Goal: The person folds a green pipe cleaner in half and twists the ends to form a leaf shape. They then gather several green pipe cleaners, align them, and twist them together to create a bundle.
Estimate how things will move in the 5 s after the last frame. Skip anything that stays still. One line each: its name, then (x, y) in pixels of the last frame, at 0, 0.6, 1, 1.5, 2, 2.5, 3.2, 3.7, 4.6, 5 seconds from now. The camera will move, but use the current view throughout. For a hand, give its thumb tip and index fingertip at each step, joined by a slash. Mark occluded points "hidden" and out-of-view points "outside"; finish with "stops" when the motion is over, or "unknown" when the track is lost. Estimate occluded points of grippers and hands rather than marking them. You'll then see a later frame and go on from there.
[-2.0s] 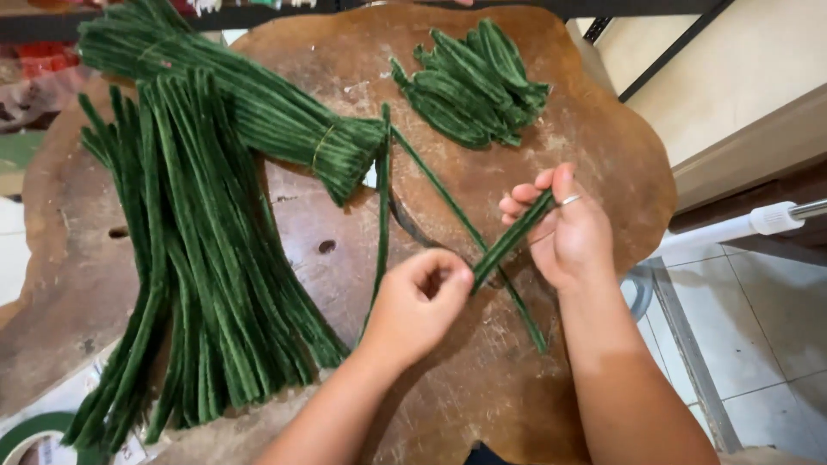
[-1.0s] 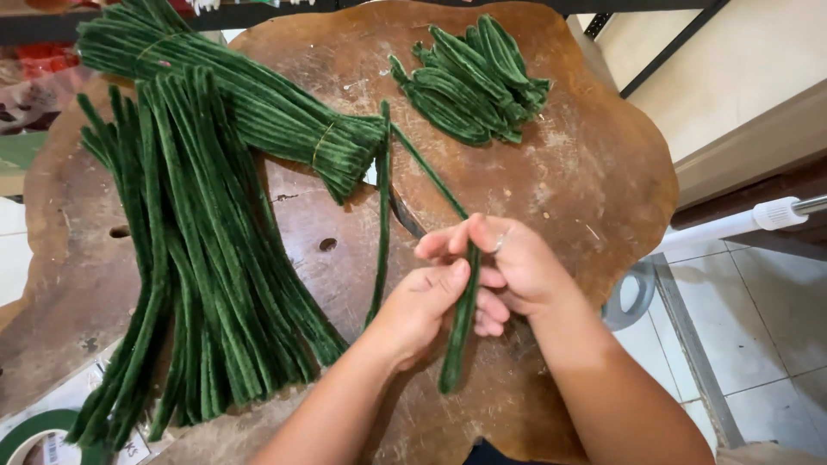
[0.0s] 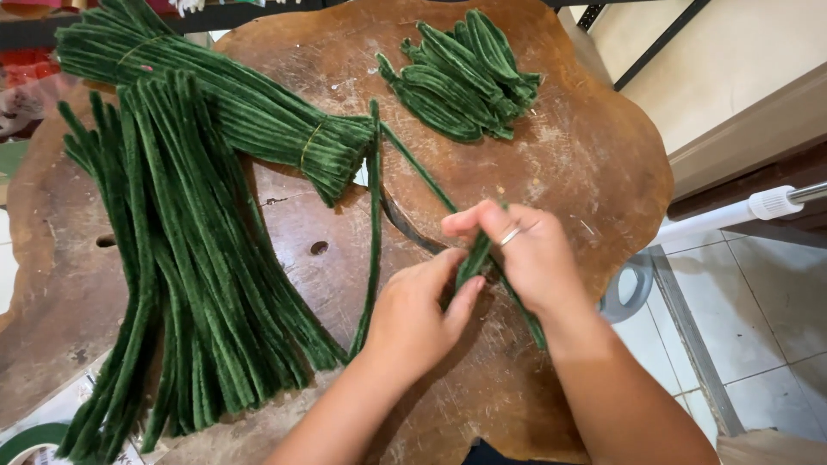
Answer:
green pipe cleaner: (473, 262) (468, 285) (495, 242) (503, 232) (531, 230) (481, 253) (407, 247) stops
green pipe cleaner: (448, 205) (448, 205) (448, 205) (448, 205) (448, 205) (448, 205) (484, 262) (442, 246) (478, 259) (483, 260)
left hand: (480, 289)/(472, 257) (465, 271)/(489, 283) (470, 276)/(489, 296) (475, 282)/(492, 301) (482, 292)/(500, 308) (416, 234)/(423, 226) (412, 230)/(415, 206) (377, 222)/(390, 189) (462, 268)/(469, 242) (461, 269)/(468, 245)
right hand: (481, 202)/(459, 221) (479, 229)/(471, 243) (512, 183)/(496, 196) (518, 177)/(505, 189) (544, 176)/(525, 176) (486, 183)/(484, 191) (477, 233)/(474, 227) (520, 252)/(489, 209) (505, 204)/(496, 190) (506, 202)/(495, 194)

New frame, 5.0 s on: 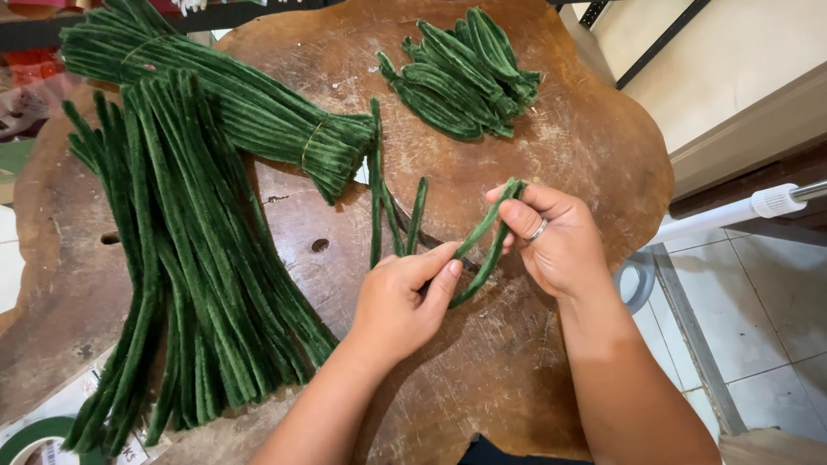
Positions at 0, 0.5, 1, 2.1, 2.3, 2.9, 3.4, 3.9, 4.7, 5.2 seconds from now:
green pipe cleaner: (478, 258) (460, 262) (459, 267) (477, 246) (490, 241) (479, 276) (504, 239) (517, 231) (508, 249) (488, 248)
left hand: (459, 268)/(466, 244) (452, 263)/(461, 239) (457, 266)/(462, 244) (464, 258)/(476, 287) (469, 269)/(480, 294) (463, 265)/(504, 283) (479, 281)/(494, 302) (490, 292)/(503, 312) (484, 282)/(484, 262) (474, 276)/(492, 288)
right hand: (504, 200)/(493, 193) (459, 239)/(450, 229) (454, 248)/(446, 234) (504, 182)/(490, 186) (523, 174)/(507, 179) (482, 206)/(468, 213) (529, 172)/(512, 178) (541, 170)/(525, 175) (529, 179)/(520, 184) (502, 198)/(491, 192)

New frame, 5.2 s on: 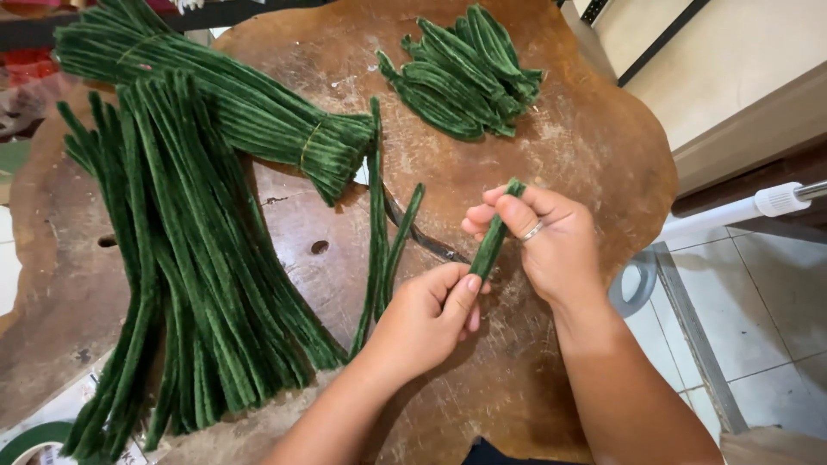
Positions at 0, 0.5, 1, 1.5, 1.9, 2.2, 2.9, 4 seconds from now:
green pipe cleaner: (487, 252) (521, 213) (423, 240) stops
green pipe cleaner: (375, 225) (375, 225) (371, 214) (464, 256) (456, 239) (462, 246) (472, 240) (443, 295)
left hand: (473, 278)/(492, 290) (463, 283)/(473, 278) (371, 230)/(364, 197) (470, 289)/(486, 279) (444, 260)/(450, 225) (442, 269)/(454, 241) (444, 272)/(457, 248) (459, 257)/(475, 282)
right hand: (501, 198)/(490, 193) (580, 147)/(562, 148) (478, 193)/(473, 181) (462, 214)/(449, 218) (501, 190)/(483, 185) (500, 191)/(481, 178) (497, 193)/(482, 191) (467, 219)/(446, 250)

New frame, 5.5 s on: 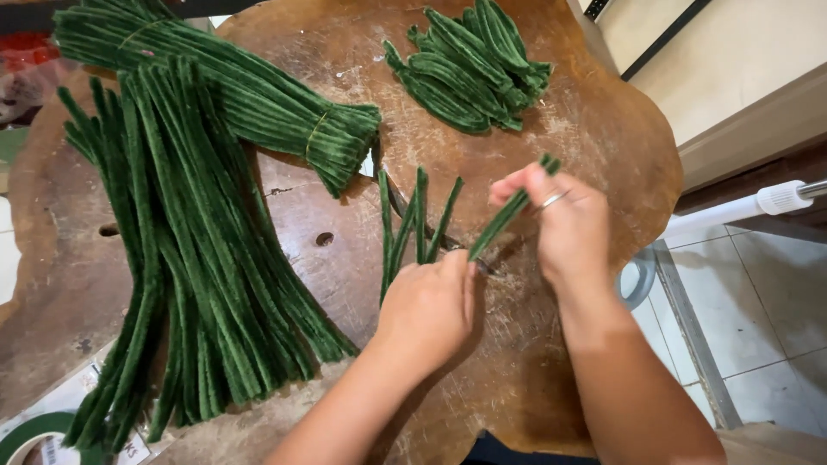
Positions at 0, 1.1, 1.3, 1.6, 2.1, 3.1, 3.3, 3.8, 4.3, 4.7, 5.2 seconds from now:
green pipe cleaner: (429, 242) (429, 242) (429, 242) (429, 242) (429, 242) (429, 242) (419, 227) (419, 208) (473, 229) (438, 216) (435, 220)
green pipe cleaner: (492, 232) (455, 255) (453, 256) (476, 221) (495, 204) (452, 170) stops
left hand: (477, 272)/(463, 279) (451, 243)/(473, 258) (450, 249)/(466, 267) (457, 255)/(459, 280) (457, 256)/(458, 297) (422, 247)/(394, 268) (409, 264)/(393, 267) (404, 246)/(403, 261) (448, 270)/(441, 215) (421, 224)/(421, 202) (400, 216)/(405, 195)
right hand: (530, 161)/(506, 177) (474, 189)/(459, 204) (461, 192)/(450, 203) (485, 173)/(468, 185) (506, 158)/(489, 167) (500, 175)/(489, 173) (494, 182)/(481, 175) (464, 216)/(458, 181) (500, 221)/(460, 196) (463, 239)/(446, 190) (451, 225)/(444, 216)

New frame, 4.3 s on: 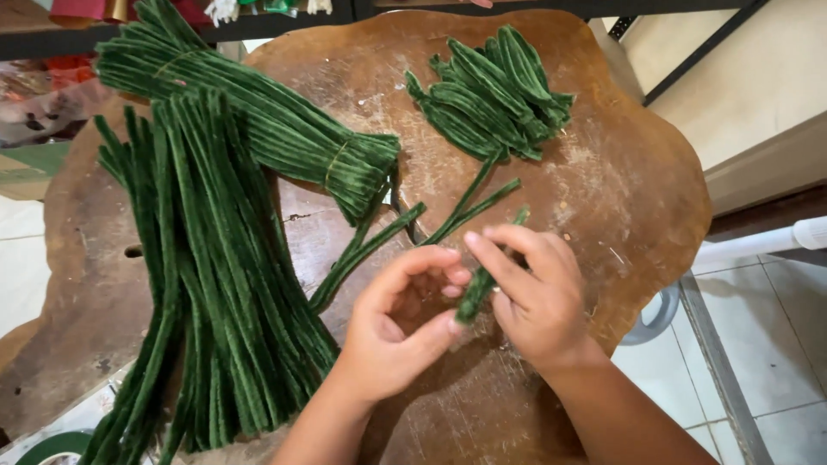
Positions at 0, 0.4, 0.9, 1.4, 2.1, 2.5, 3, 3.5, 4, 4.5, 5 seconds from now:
green pipe cleaner: (486, 275) (451, 259) (448, 262) (446, 262) (414, 247) (400, 263) (406, 268) (469, 305) (458, 319) (482, 342) (487, 313)
green pipe cleaner: (460, 214) (460, 214) (460, 214) (460, 214) (460, 214) (485, 226) (474, 274) (483, 270) (458, 267) (501, 275) (552, 243)
left hand: (459, 319)/(454, 262) (434, 265)/(435, 242) (414, 254)/(419, 233) (443, 272)/(447, 242) (366, 243)/(379, 219) (381, 246)/(397, 220) (370, 240)/(375, 207) (450, 275)/(444, 258) (448, 285)/(449, 270) (487, 306)/(489, 295) (479, 304)/(485, 293)
right hand: (514, 264)/(474, 239) (476, 283)/(460, 234) (465, 267)/(458, 258) (456, 265)/(446, 255) (494, 224)/(480, 206) (456, 262)/(476, 245) (507, 286)/(494, 249) (489, 259)/(485, 231) (459, 285)/(446, 238) (501, 237)/(480, 246) (512, 232)/(488, 214)

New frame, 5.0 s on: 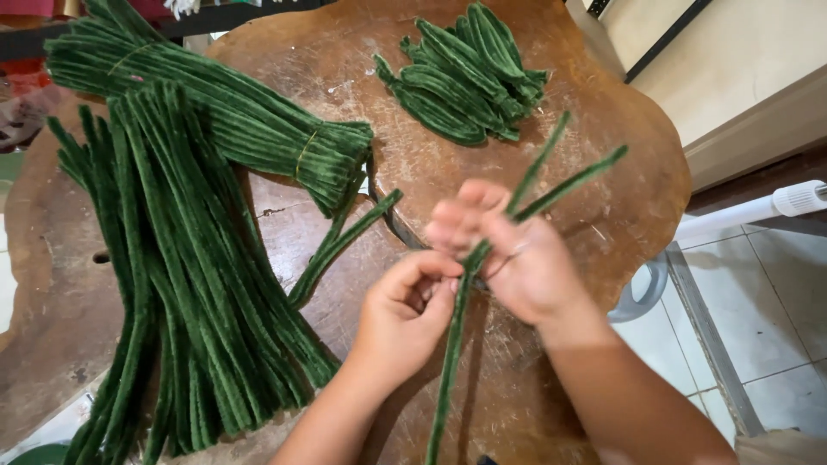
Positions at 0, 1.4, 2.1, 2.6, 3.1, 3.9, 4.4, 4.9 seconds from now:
green pipe cleaner: (461, 294) (452, 262) (460, 267) (446, 272) (460, 268) (452, 283) (420, 261) (422, 250)
green pipe cleaner: (517, 217) (494, 212) (507, 209) (497, 220) (491, 212) (471, 231) (363, 210) (361, 218)
left hand: (454, 286)/(459, 274) (444, 278)/(439, 288) (454, 282)/(456, 266) (454, 281)/(459, 272) (455, 288)/(455, 288) (460, 285)/(450, 261) (408, 245)/(402, 272) (418, 249)/(421, 266)
right hand: (483, 211)/(459, 194) (459, 244)/(456, 245) (478, 244)/(474, 241) (460, 261)/(457, 252) (473, 229)/(468, 231) (441, 263)/(444, 267) (429, 290)/(444, 242) (435, 261)/(430, 252)

